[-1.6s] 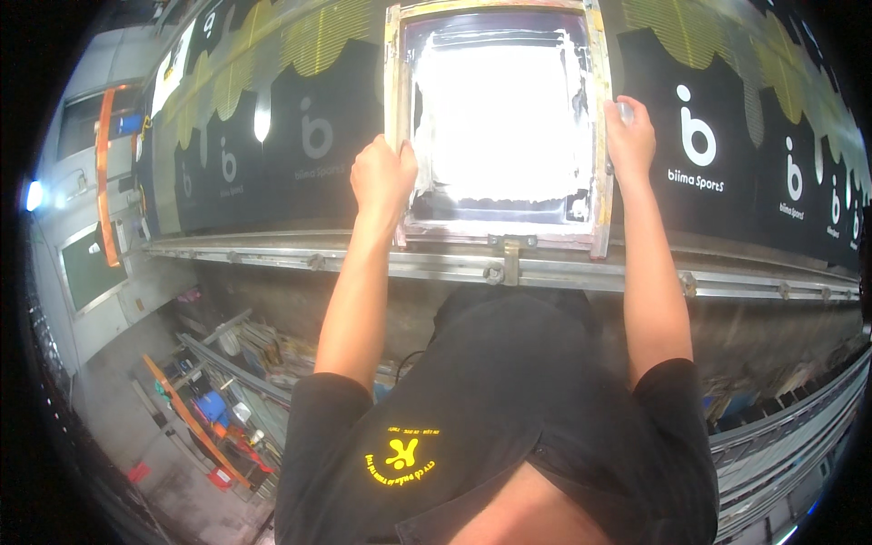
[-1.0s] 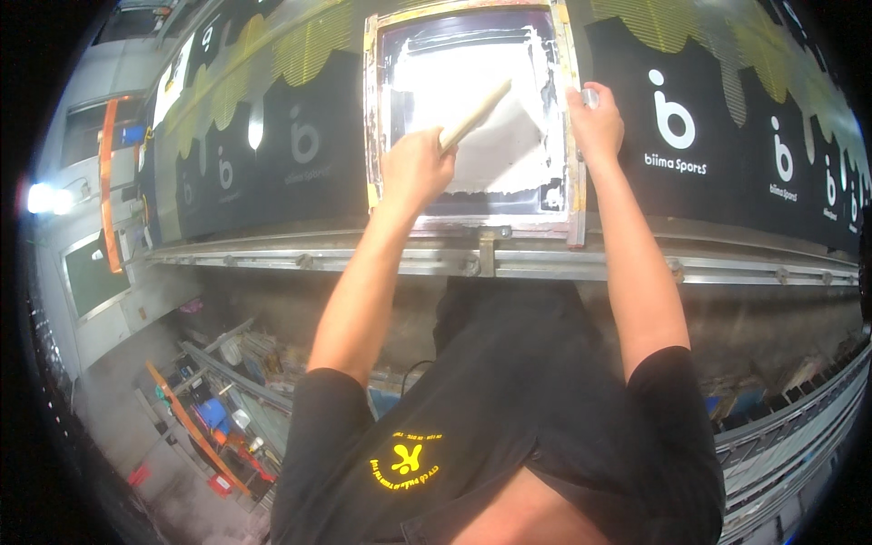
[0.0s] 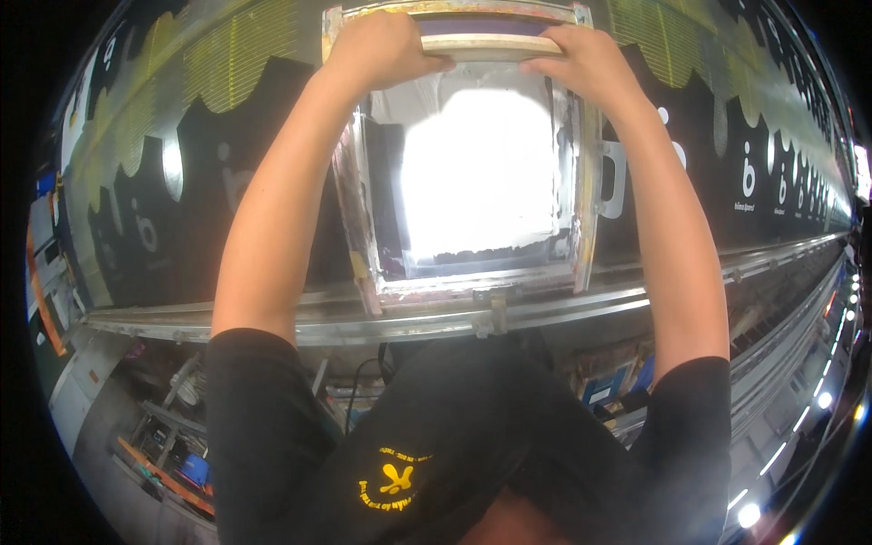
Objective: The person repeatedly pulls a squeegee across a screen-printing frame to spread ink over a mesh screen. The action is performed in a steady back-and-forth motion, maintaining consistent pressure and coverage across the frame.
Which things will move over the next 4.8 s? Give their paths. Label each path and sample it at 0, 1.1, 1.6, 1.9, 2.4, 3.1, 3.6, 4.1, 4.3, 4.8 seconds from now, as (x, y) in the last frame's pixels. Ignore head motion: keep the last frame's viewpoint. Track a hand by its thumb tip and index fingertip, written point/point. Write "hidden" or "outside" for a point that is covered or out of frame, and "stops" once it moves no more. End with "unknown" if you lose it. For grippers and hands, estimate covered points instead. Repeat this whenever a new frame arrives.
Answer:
wooden screen-printing frame: (467, 163) (467, 163) (467, 163) (467, 163) (467, 163) (467, 163) (471, 148) (473, 149) (473, 165) (278, 171)
wooden-handled squeegee: (477, 46) (479, 54) (483, 230) (481, 229) (478, 50) (496, 244) (499, 84) (485, 193) (471, 269) (299, 270)
left hand: (446, 67)/(400, 58) (446, 81)/(405, 68) (429, 237)/(418, 223) (440, 242)/(414, 227) (442, 69)/(401, 59) (452, 255)/(449, 237) (452, 95)/(457, 81) (455, 200)/(464, 182) (453, 277)/(469, 256) (273, 288)/(285, 260)
right hand: (524, 67)/(547, 48) (519, 78)/(546, 62) (536, 222)/(541, 215) (530, 230)/(545, 219) (515, 67)/(540, 55) (560, 226)/(578, 200) (611, 129)/(614, 128) (622, 112)/(616, 117) (627, 101)/(623, 102) (410, 123)/(422, 116)

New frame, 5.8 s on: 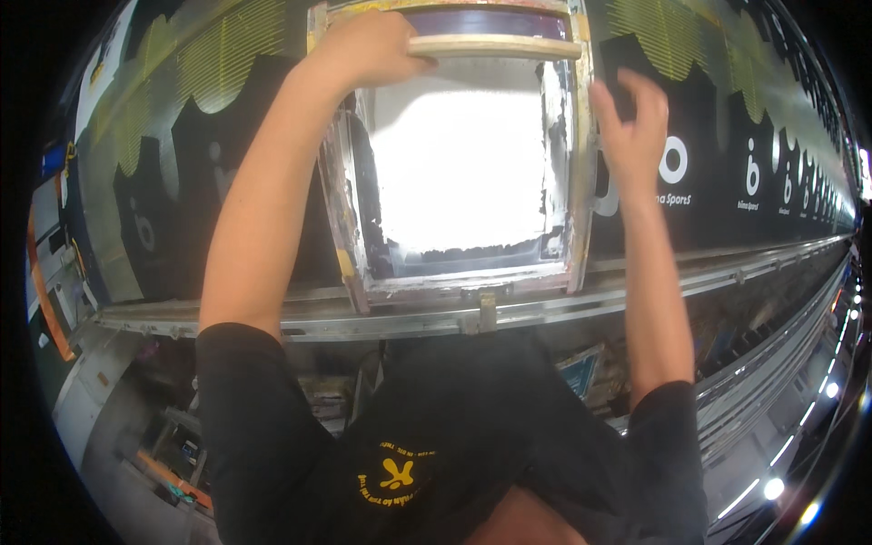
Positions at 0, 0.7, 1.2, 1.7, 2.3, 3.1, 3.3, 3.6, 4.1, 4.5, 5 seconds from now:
wooden screen-printing frame: (459, 157) (459, 157) (459, 157) (459, 157) (459, 157) (459, 157) (459, 157) (459, 157) (460, 144) (466, 146) (378, 158)
wooden-handled squeegee: (484, 48) (475, 224) (480, 94) (473, 83) (473, 230) (475, 150) (477, 244) (478, 251) (473, 53) (470, 173) (395, 263)
left hand: (431, 64)/(409, 54) (429, 229)/(418, 219) (433, 121)/(416, 106) (435, 105)/(406, 90) (431, 245)/(424, 229) (440, 173)/(417, 155) (425, 254)/(423, 239) (443, 264)/(458, 241) (436, 67)/(441, 57) (450, 192)/(456, 167) (367, 277)/(386, 248)
right hand: (584, 90)/(610, 77) (526, 223)/(529, 211) (522, 116)/(546, 101) (513, 102)/(535, 91) (520, 231)/(539, 221) (515, 159)/(534, 150) (525, 243)/(535, 235) (604, 193)/(611, 176) (603, 133)/(603, 130) (618, 116)/(613, 117) (556, 100)/(556, 93)

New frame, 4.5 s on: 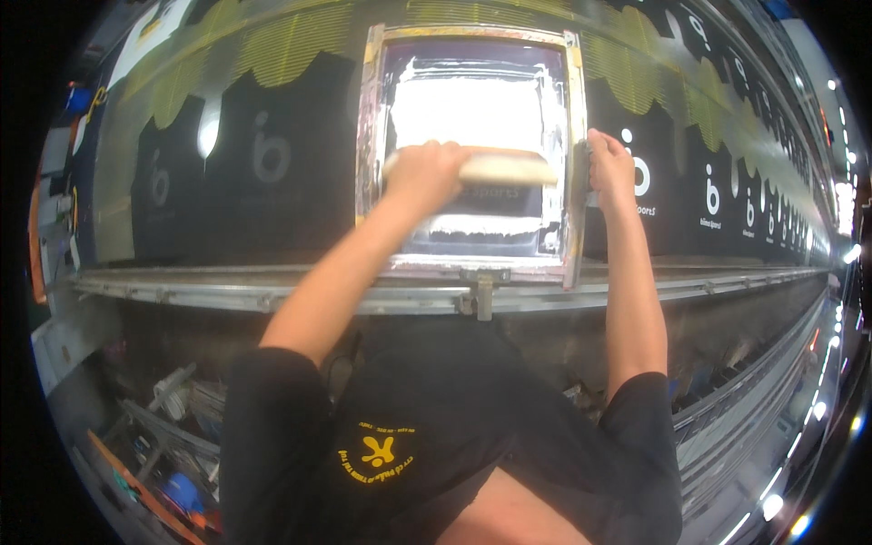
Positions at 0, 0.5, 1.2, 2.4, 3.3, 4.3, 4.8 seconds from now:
wooden screen-printing frame: (471, 150) (401, 148) (289, 139) (280, 150) stops
wooden-handled squeegee: (474, 168) (403, 237) (277, 159) (287, 178) (302, 69) (285, 111) (294, 106)
left hand: (456, 182)/(464, 162) (374, 250)/(398, 220) (249, 169)/(267, 153) (262, 189)/(256, 175) (274, 86)/(268, 79) (260, 131)/(255, 128) (269, 125)/(260, 119)
right hand: (590, 131)/(587, 135) (544, 115)/(544, 113) (381, 118)/(397, 117) (321, 178)/(327, 171) (320, 81)/(344, 64) (308, 119)/(327, 107) (315, 117)/(338, 102)

